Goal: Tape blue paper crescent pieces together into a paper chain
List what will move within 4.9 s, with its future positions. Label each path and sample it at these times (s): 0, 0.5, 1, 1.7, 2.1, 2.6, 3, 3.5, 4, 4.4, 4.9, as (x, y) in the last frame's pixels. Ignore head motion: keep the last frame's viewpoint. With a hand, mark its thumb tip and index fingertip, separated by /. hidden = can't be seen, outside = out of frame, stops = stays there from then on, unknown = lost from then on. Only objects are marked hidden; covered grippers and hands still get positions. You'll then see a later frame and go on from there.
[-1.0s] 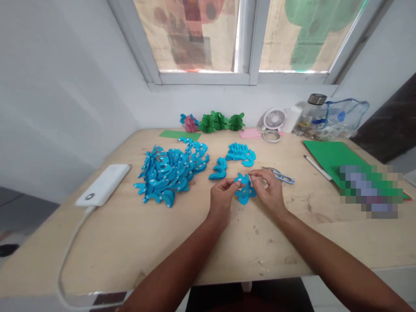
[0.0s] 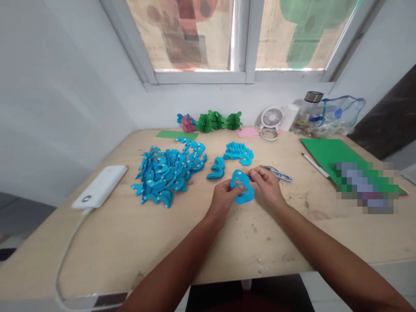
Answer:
blue paper crescent piece: (242, 187) (228, 186) (229, 186) (231, 181) (234, 173) (234, 172) (237, 174) (238, 174) (237, 174) (236, 174) (247, 168)
left hand: (246, 186)/(244, 185) (228, 176)/(228, 177) (229, 177)/(228, 179) (230, 175)/(226, 176) (237, 179)/(235, 177) (239, 180)/(239, 178) (239, 183)/(239, 185) (241, 186)/(241, 186) (239, 187)/(237, 192) (239, 187)/(236, 191) (231, 174)/(236, 174)
right hand: (250, 172)/(249, 179) (244, 181)/(240, 181) (243, 183)/(242, 185) (243, 181)/(244, 184) (243, 182)/(244, 185) (242, 184)/(244, 186) (243, 187)/(245, 190) (244, 188)/(245, 190) (243, 187)/(244, 191) (242, 185)/(244, 188) (247, 178)/(251, 182)

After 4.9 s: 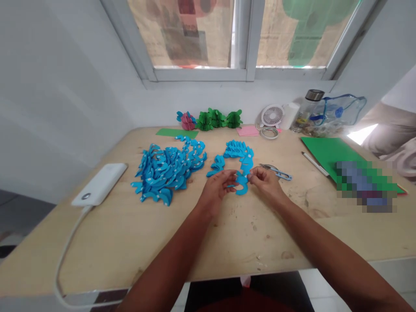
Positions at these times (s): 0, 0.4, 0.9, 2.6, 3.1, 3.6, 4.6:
blue paper crescent piece: (247, 166) (248, 165) (237, 174) (233, 187) stops
blue-handled thread snips: (278, 172) (278, 172) (278, 172) (278, 172) (278, 172) (266, 169) (279, 159)
left hand: (231, 172)/(236, 173) (223, 170)/(227, 172) (240, 179)/(238, 183) (168, 153)/(171, 151) (233, 162)/(227, 181) (236, 167)/(233, 186) (253, 185)/(255, 186)
right hand: (247, 176)/(250, 180) (247, 175)/(250, 179) (241, 181)/(243, 190) (245, 179)/(245, 184) (266, 163)/(262, 167) (269, 173)/(268, 169) (275, 162)/(280, 160)

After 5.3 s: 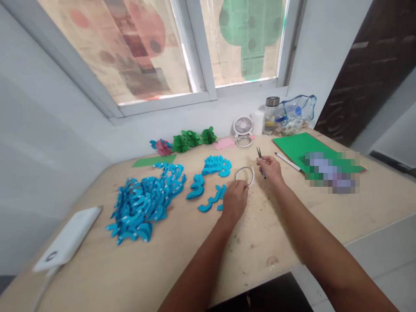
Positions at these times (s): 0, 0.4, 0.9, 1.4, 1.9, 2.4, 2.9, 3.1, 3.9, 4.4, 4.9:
blue-handled thread snips: (261, 161) (254, 159) (259, 156) (256, 158) (250, 167) (248, 170) (248, 168) (247, 165) (247, 168) (246, 168) (245, 162)
thin roll of white tape: (244, 177) (242, 176) (241, 172) (241, 171) (231, 171) (232, 173) stops
left hand: (246, 189)/(248, 189) (242, 188)/(245, 189) (236, 183)/(238, 173) (234, 182)/(241, 174) (227, 179)/(230, 171) (227, 180)/(231, 173) (228, 180)/(233, 174) stops
right hand: (257, 158)/(262, 159) (248, 164)/(250, 167) (250, 160)/(251, 161) (250, 160)/(251, 160) (249, 161)/(243, 172) (247, 162)/(242, 175) (246, 162)/(243, 173) (246, 161)/(244, 173) (245, 162)/(240, 173) (244, 163)/(240, 174) (245, 162)/(243, 171)

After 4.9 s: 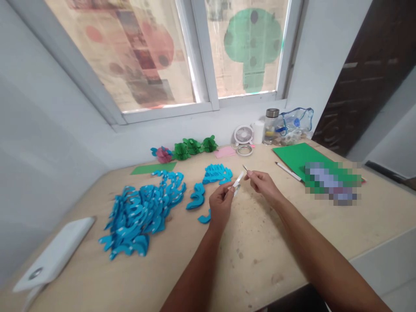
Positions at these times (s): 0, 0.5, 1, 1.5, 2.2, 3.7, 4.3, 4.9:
blue-handled thread snips: (248, 172) (245, 174) (244, 174) (243, 175) (241, 176) stops
right hand: (248, 172)/(245, 181) (245, 175)/(242, 184) (244, 175)/(242, 184) (242, 178)/(241, 185) (241, 179)/(240, 187) (239, 179)/(243, 189) (238, 182)/(246, 191) (238, 182)/(246, 191)

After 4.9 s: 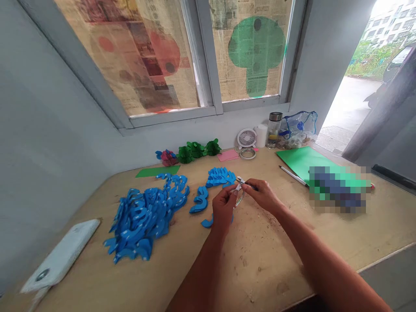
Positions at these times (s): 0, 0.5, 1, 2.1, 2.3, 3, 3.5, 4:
blue-handled thread snips: (242, 181) (250, 179) (261, 174) (235, 198) (234, 199) (233, 200) stops
thin roll of white tape: (237, 195) (239, 193) hidden (249, 195) stops
left hand: (238, 191)/(238, 186) (238, 192)/(239, 187) (259, 196)/(265, 190) (226, 200)/(226, 197) (229, 200)/(227, 200) (225, 199)/(224, 199) (225, 200)/(224, 198) (222, 201)/(224, 199)
right hand: (242, 187)/(250, 195) (245, 183)/(249, 190) (253, 175)/(257, 182) (232, 202)/(237, 198) (232, 202)/(237, 200) (230, 206)/(236, 204) stops

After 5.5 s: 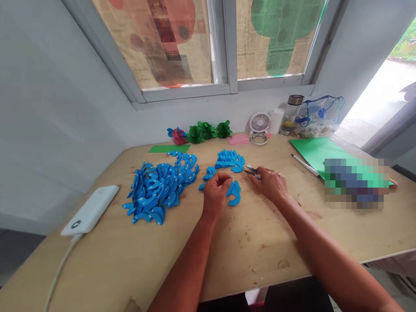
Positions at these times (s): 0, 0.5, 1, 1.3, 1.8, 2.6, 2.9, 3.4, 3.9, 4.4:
blue paper crescent piece: (235, 194) (235, 194) (235, 194) (235, 194) (235, 194) (235, 194) (235, 194) (235, 194) (224, 183) (224, 181)
blue-handled thread snips: (253, 172) (256, 172) (254, 173) (260, 176) (271, 182) stops
small piece of white tape: (231, 177) (232, 177) (235, 178) (239, 181) (240, 184) (232, 180) hidden hidden hidden hidden
left hand: (231, 179)/(231, 179) (234, 180)/(232, 179) (236, 182)/(234, 181) (239, 184)/(238, 185) (240, 187)/(240, 187) (232, 187)/(233, 179) (223, 190)/(227, 177) (223, 194)/(225, 178) (228, 188)/(223, 169) (231, 184)/(222, 169)
right hand: (250, 176)/(257, 177) (255, 176)/(261, 176) (258, 173)/(259, 173) (245, 180)/(241, 179) (243, 184)/(244, 187) (246, 175)/(247, 178) (244, 179)/(243, 176) (239, 185)/(236, 181) (239, 181)/(238, 176) (239, 183)/(241, 172)

